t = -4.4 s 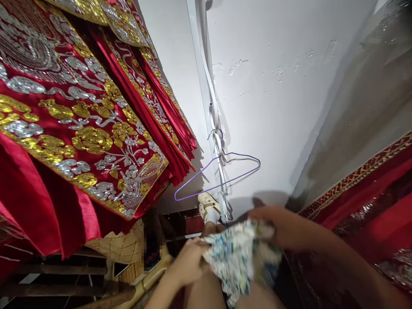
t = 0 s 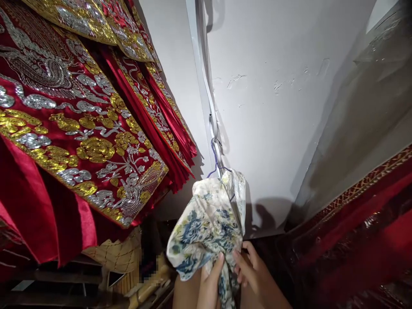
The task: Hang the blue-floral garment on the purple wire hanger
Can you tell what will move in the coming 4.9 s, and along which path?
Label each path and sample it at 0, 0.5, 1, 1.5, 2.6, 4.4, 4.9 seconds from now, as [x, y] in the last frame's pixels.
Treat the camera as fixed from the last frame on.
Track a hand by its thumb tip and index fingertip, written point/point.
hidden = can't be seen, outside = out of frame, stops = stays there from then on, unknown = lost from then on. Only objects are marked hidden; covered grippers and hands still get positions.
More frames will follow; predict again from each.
blue-floral garment: [209, 227] [217, 221] [216, 227] [205, 220] [208, 211] [232, 240] [250, 273]
left hand: [224, 250]/[223, 245] [219, 247]/[215, 234] [221, 253]/[218, 240] [200, 263]/[192, 258] [224, 250]/[224, 250] [199, 226]/[200, 228] [259, 263]/[264, 259]
right hand: [233, 248]/[236, 255] [240, 242]/[244, 262] [239, 250]/[243, 264] [227, 256]/[234, 278] [218, 193]/[217, 202] [264, 242]/[265, 257] unknown

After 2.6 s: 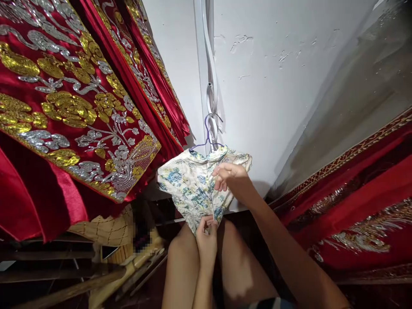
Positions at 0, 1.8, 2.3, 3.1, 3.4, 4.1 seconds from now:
blue-floral garment: [203, 187] [224, 212] [245, 234] [210, 213] [216, 206] [220, 210]
purple wire hanger: [208, 153] [208, 153] [208, 153] [208, 153] [229, 158] [234, 159]
left hand: [217, 221]/[216, 221] [193, 202]/[194, 203] [253, 226]/[257, 223] [164, 216]/[165, 207] [173, 195]/[173, 199] [189, 168]/[189, 170]
right hand: [215, 169]/[214, 178] [252, 212]/[252, 224] unknown

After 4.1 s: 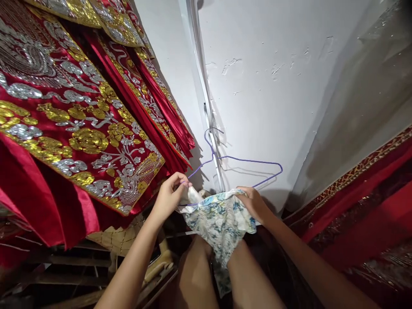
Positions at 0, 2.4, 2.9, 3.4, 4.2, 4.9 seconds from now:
blue-floral garment: [220, 225] [191, 245] [210, 198] [208, 209] [208, 202] [212, 199]
purple wire hanger: [225, 175] hidden [229, 159] [211, 167] stops
right hand: [233, 194]/[239, 202] [243, 238]/[237, 196] [266, 192]/[268, 176] [236, 233]/[234, 217] [228, 237]/[229, 252] [213, 171]/[210, 179]

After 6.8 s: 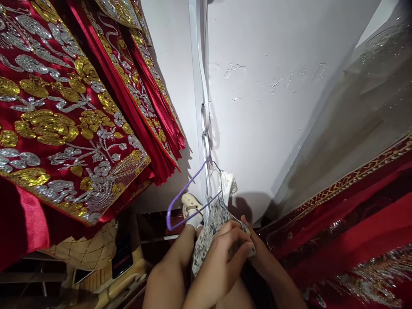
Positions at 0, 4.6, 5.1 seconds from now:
blue-floral garment: [216, 225] [184, 237] [190, 224]
right hand: [243, 219]/[231, 229] [220, 257]/[215, 251] [207, 241]/[216, 250]

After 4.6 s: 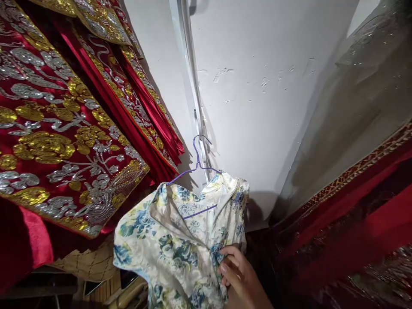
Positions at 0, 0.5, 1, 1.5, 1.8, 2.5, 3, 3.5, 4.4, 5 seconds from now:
blue-floral garment: [187, 245] [193, 230] [190, 233] [196, 221] [193, 220] [188, 217] [198, 215] [213, 234] [225, 289] [197, 242]
right hand: [223, 263]/[219, 257] [211, 247]/[220, 256] [218, 263]/[227, 280] [206, 270]/[208, 289] [206, 245]/[207, 263] [202, 201]/[201, 218] [202, 216]/[206, 230] [234, 253]/[240, 277] [230, 278]/[224, 255] [219, 197]/[223, 205]

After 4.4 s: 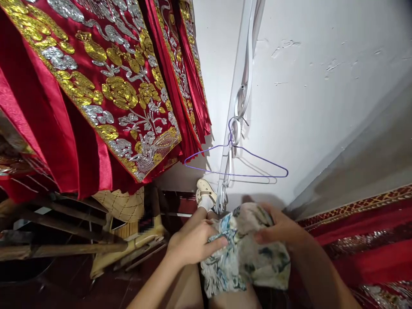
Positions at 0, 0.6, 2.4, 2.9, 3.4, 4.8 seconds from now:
blue-floral garment: [243, 251] [214, 212] [234, 198] [177, 228] [211, 191] [216, 196]
purple wire hanger: [234, 160] [234, 160] [205, 150] [217, 154] [228, 157] [235, 162]
left hand: [227, 236]/[215, 240] [173, 189]/[174, 187] [192, 157]/[186, 164] unknown
right hand: [255, 241]/[247, 225] [242, 179]/[244, 188] [282, 177]/[279, 159] [238, 213]/[245, 174] [265, 188]/[272, 156] [241, 225]/[244, 245]

